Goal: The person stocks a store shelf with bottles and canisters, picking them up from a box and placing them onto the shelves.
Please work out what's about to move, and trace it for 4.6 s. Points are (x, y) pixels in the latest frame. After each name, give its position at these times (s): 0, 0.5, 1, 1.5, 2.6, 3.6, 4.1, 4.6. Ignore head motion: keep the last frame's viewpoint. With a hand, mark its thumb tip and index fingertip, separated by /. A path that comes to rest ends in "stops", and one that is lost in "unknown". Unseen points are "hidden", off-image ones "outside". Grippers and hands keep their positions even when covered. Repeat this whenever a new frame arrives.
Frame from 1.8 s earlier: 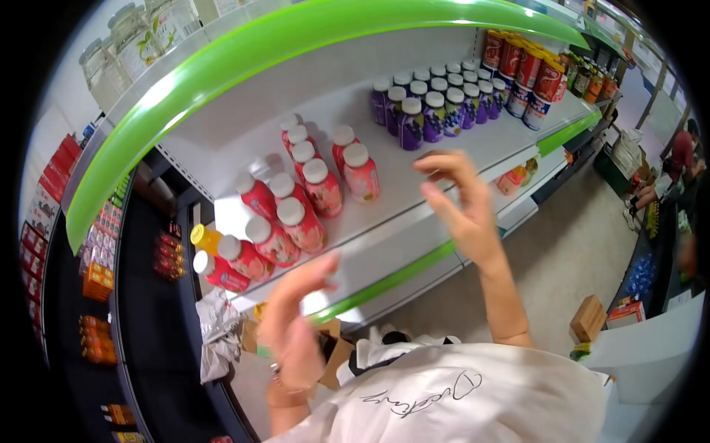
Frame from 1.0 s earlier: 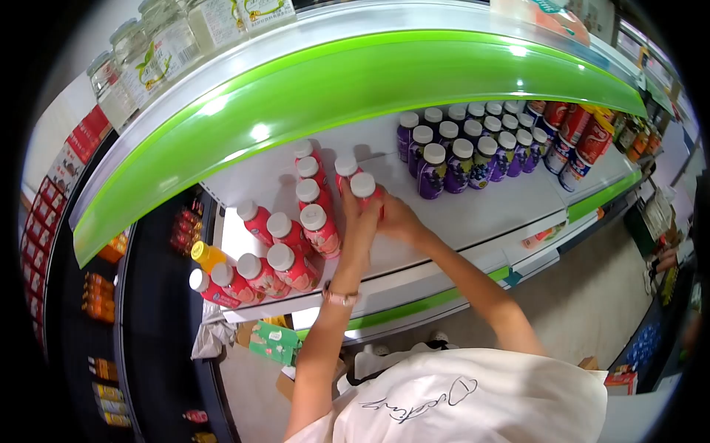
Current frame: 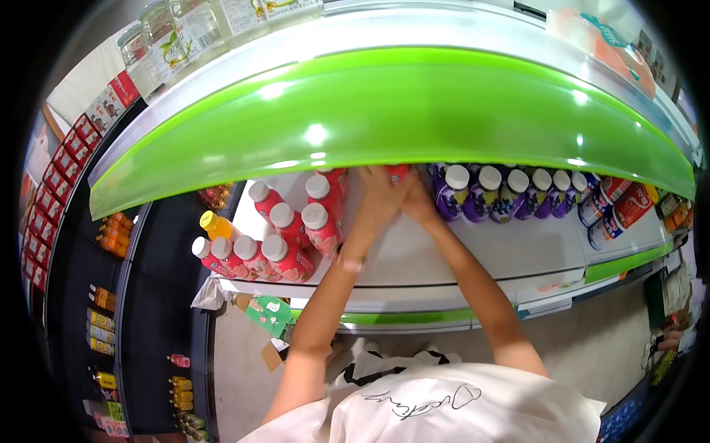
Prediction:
pink juice bottle with white cap: (334, 179) (338, 184) (347, 190) (365, 191) (371, 185) (365, 176) stops
pink juice bottle with white cap: (265, 199) (265, 199) (265, 199) (265, 199) hidden (341, 163) (324, 156) (332, 151)
left hand: (412, 173)/(377, 137) (342, 167)/(338, 152) (352, 159)/(353, 153) (375, 148)/(374, 141) (351, 173)/(342, 143) (344, 153)/(342, 138) (324, 166)/(326, 148) (319, 189)/(323, 160)
right hand: (385, 194)/(399, 154) (385, 197)/(406, 153) (382, 199)/(406, 154) (382, 200)/(401, 156) (385, 198)/(409, 152) (353, 235)/(351, 208) (351, 220)/(347, 194) (350, 219)/(352, 200)

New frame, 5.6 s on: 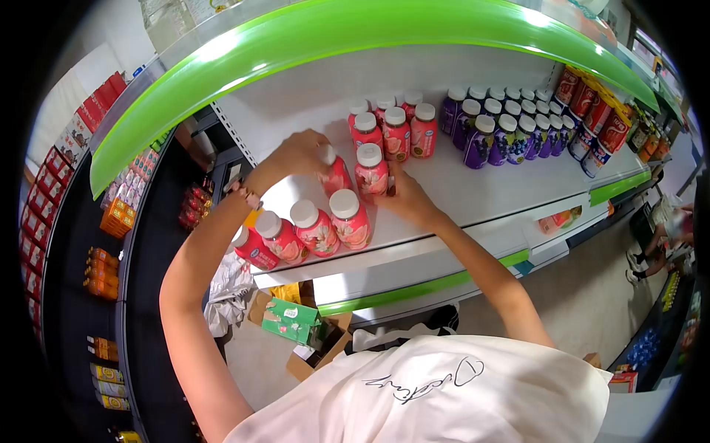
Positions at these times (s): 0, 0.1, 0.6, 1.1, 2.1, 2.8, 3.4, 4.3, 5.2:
pink juice bottle with white cap: (372, 173) (364, 175) (344, 159) (336, 155) stops
pink juice bottle with white cap: (334, 172) (328, 160) (332, 127) stops
pink juice bottle with white cap: (349, 219) (349, 219) (349, 219) (349, 219) (309, 167) (313, 163) stops
pink juice bottle with white cap: (314, 228) (314, 228) (314, 228) (314, 228) (306, 132) stops
pink juice bottle with white cap: (281, 238) (281, 238) (281, 238) (281, 238) (281, 238) (281, 238) (311, 241) (304, 206) (292, 176)
pink juice bottle with white cap: (254, 248) (254, 248) (254, 248) (254, 248) (254, 248) (254, 248) (277, 248) (288, 181) (287, 141)
left hand: (329, 174)/(329, 148) (322, 158)/(318, 134) (330, 128)/(327, 110) (308, 171)/(300, 157) (303, 134)/(304, 120) (248, 166)/(248, 136) (288, 259)/(264, 232) (284, 197)/(283, 162) (278, 149)/(285, 123)
right hand: (370, 196)/(380, 169) (365, 197)/(373, 170) (341, 180)/(350, 188) (332, 177)/(333, 176) (309, 188)/(318, 163) (307, 208)/(298, 187) (318, 264)/(317, 226) (308, 230)/(317, 195) (280, 212)/(275, 188)

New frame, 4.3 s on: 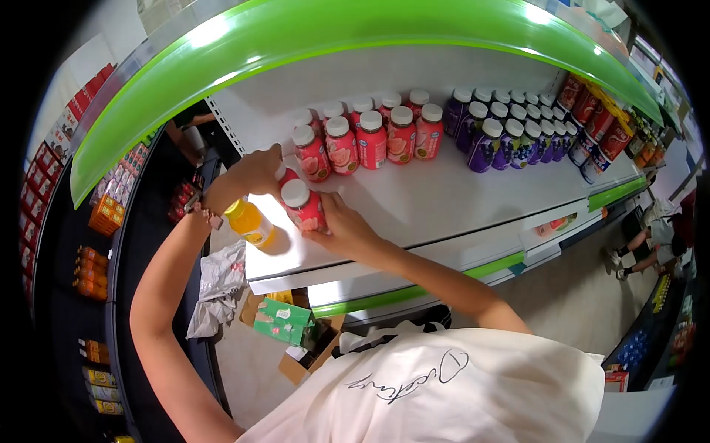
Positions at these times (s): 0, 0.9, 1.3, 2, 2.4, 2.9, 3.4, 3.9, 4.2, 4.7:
pink juice bottle with white cap: (304, 207) (290, 173) (286, 190) (286, 190) (286, 190) hidden hidden hidden hidden hidden
pink juice bottle with white cap: (285, 178) (284, 135) (264, 146) hidden hidden hidden hidden hidden hidden hidden
orange juice bottle with yellow cap: (250, 223) (250, 223) (239, 239) (276, 275) (290, 300) outside outside outside hidden hidden
left hand: (280, 196)/(280, 158) (274, 143)/(282, 115) (234, 234)/(215, 198) (299, 293)/(269, 273) (320, 313)/(284, 298) outside outside outside unknown
right hand: (308, 233)/(317, 195) (276, 213)/(270, 186) (264, 216)/(260, 186) outside outside outside outside outside unknown

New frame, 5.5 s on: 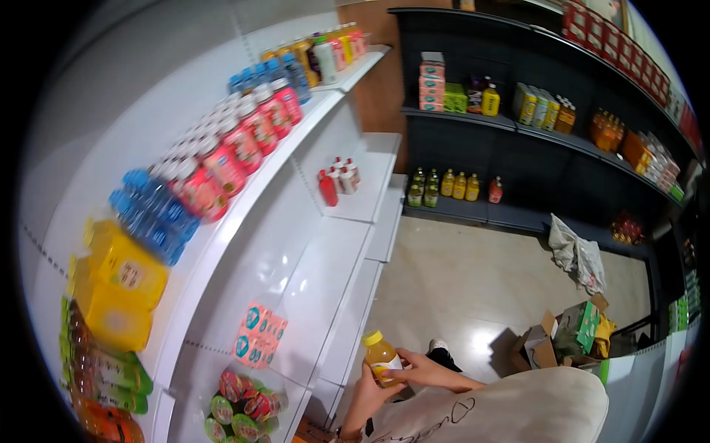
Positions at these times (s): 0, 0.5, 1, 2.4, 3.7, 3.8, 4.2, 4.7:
orange juice bottle with yellow cap: (383, 360) (492, 244) (474, 196) (373, 51) hidden hidden hidden hidden
left hand: (404, 380)/(375, 352) (489, 283)/(471, 257) (478, 230)/(465, 215) (381, 86)/(364, 70) (475, 208)/(465, 227) (495, 227)/(490, 249) (525, 234)/(528, 257) (532, 242)/(536, 264)
right hand: (385, 370)/(386, 351) (485, 263)/(480, 257) (470, 218)/(465, 217) (368, 74)/(356, 64) (401, 127)/(393, 120) (408, 143)/(401, 139) (473, 198)/(478, 197) (485, 206)/(492, 202)

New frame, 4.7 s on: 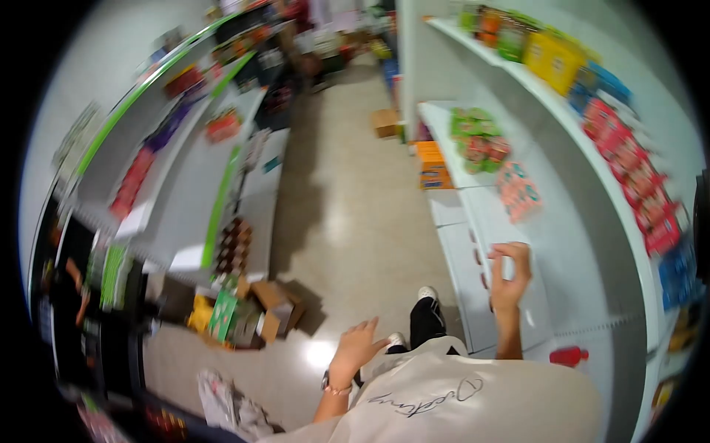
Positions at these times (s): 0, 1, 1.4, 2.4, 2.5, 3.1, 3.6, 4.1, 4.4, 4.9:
pink juice bottle with white cap: (663, 237) (665, 202) (662, 210) (337, 179) (322, 187) (251, 150) (228, 141) (182, 151) (170, 155) hidden
pink juice bottle with white cap: (670, 195) (670, 195) (663, 176) (290, 171) (270, 180) (220, 147) (210, 141) (168, 150) (159, 156) hidden
left hand: (390, 341)/(377, 316) (664, 172)/(668, 151) (663, 193)/(667, 163) (279, 171)/(274, 158) (265, 178)/(261, 167) (218, 146)/(212, 147) (209, 139)/(202, 144) (170, 146)/(161, 149) (162, 154)/(150, 156) (157, 158)/(149, 160)
right hand: (509, 253)/(509, 247) (656, 201)/(681, 202) (656, 204)/(676, 207) (334, 196)/(328, 149) (314, 203)/(312, 160) (249, 154)/(240, 138) (226, 144)/(220, 132) (179, 151)/(178, 145) (170, 156)/(167, 149) (169, 163)/(163, 156)

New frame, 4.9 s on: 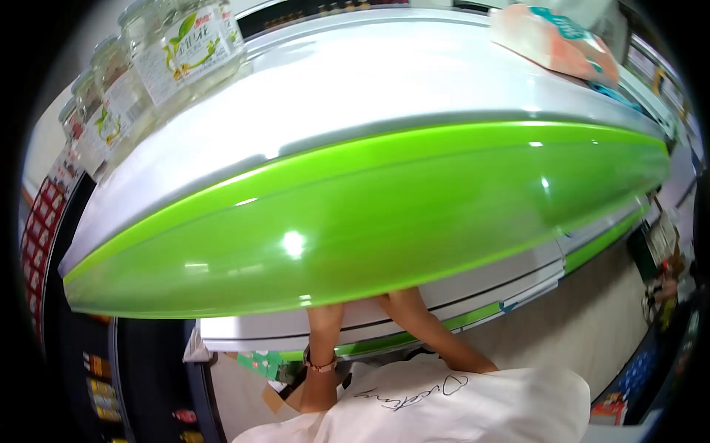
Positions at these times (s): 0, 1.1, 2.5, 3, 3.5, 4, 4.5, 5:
left hand: (343, 272)/(322, 255) (339, 323)/(306, 309) outside outside outside unknown
right hand: (364, 286)/(376, 252) (366, 307)/(360, 290) (352, 345)/(356, 336) outside outside unknown

